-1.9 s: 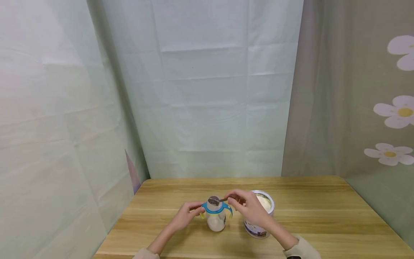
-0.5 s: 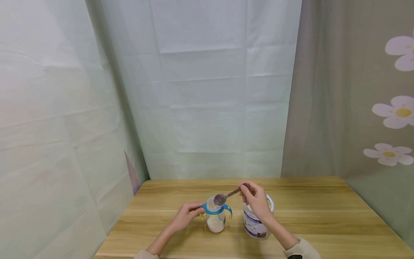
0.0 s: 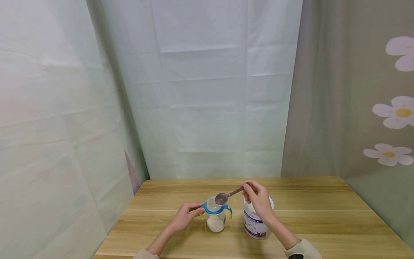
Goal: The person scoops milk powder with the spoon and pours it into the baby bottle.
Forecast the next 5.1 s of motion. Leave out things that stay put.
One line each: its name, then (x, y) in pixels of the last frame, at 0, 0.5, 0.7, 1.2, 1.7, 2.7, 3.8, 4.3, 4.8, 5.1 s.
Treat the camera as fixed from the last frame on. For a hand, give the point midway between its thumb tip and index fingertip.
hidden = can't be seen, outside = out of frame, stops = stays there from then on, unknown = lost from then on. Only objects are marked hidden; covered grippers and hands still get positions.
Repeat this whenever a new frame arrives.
metal spoon: (229, 195) (231, 194) (232, 194) (233, 195) (235, 195) (239, 195) (244, 196) (247, 196) (250, 195) (252, 195)
right hand: (235, 186) (238, 185) (239, 185) (240, 185) (241, 185) (246, 185) (251, 184) (253, 184) (257, 183) (259, 182)

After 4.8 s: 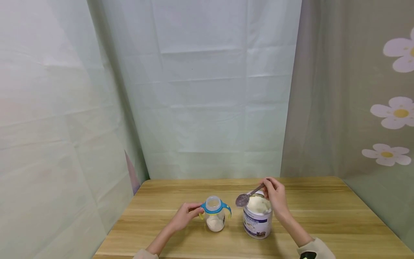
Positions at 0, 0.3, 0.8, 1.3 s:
metal spoon: (249, 195) (252, 195) (255, 194) (258, 193)

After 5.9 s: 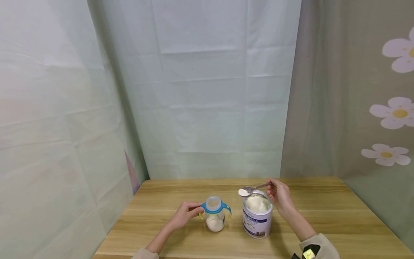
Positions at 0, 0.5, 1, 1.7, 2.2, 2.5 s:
metal spoon: (254, 189) (250, 187) (245, 187) (238, 190) (235, 190) (232, 190)
right hand: (263, 182) (259, 181) (255, 183) (248, 183) (244, 183) (241, 183)

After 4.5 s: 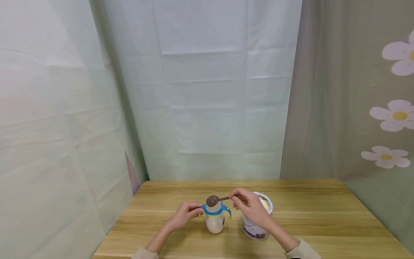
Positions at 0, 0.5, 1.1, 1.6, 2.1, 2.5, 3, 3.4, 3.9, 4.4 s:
metal spoon: (219, 199) (221, 198) (225, 196) (232, 193) (237, 192) (241, 190) (246, 190) (251, 193) (259, 193) (260, 197)
right hand: (224, 199) (226, 195) (232, 191) (240, 187) (245, 185) (251, 183) (257, 182) stops

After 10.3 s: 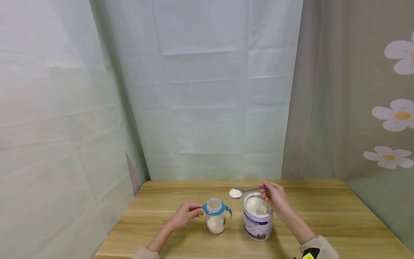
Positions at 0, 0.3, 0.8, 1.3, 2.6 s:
metal spoon: (245, 191) (242, 191) (239, 192) (236, 193) (226, 195)
right hand: (255, 184) (252, 185) (249, 185) (245, 186) (231, 186)

